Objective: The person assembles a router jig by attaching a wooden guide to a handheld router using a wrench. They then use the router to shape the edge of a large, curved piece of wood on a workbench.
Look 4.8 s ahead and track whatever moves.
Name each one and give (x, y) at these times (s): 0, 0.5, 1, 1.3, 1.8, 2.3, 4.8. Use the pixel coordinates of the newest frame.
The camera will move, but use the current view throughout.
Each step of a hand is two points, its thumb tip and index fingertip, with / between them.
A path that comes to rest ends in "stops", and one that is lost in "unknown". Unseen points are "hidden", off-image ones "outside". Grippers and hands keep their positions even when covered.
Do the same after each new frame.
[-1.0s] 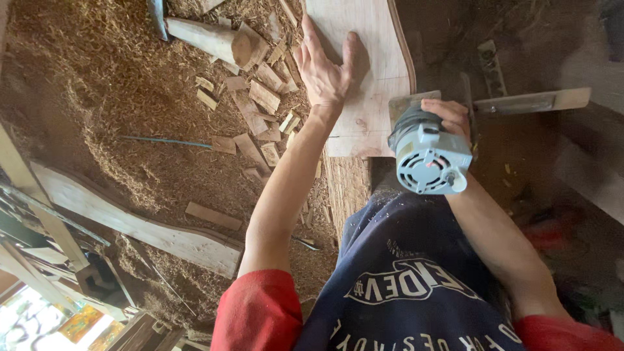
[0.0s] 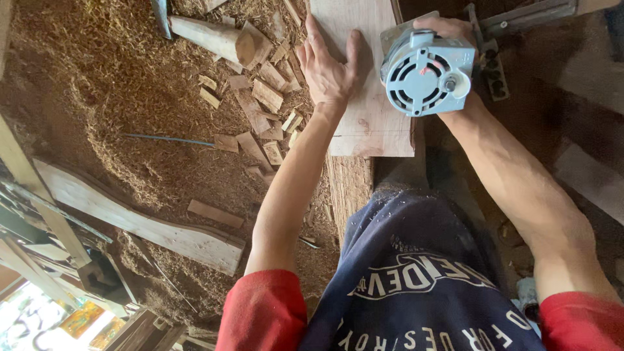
light blue handheld router with guide jig: (427, 70) (429, 102) outside outside outside outside outside
right hand: (403, 53)/(419, 31) (407, 92)/(422, 68) outside outside outside outside outside

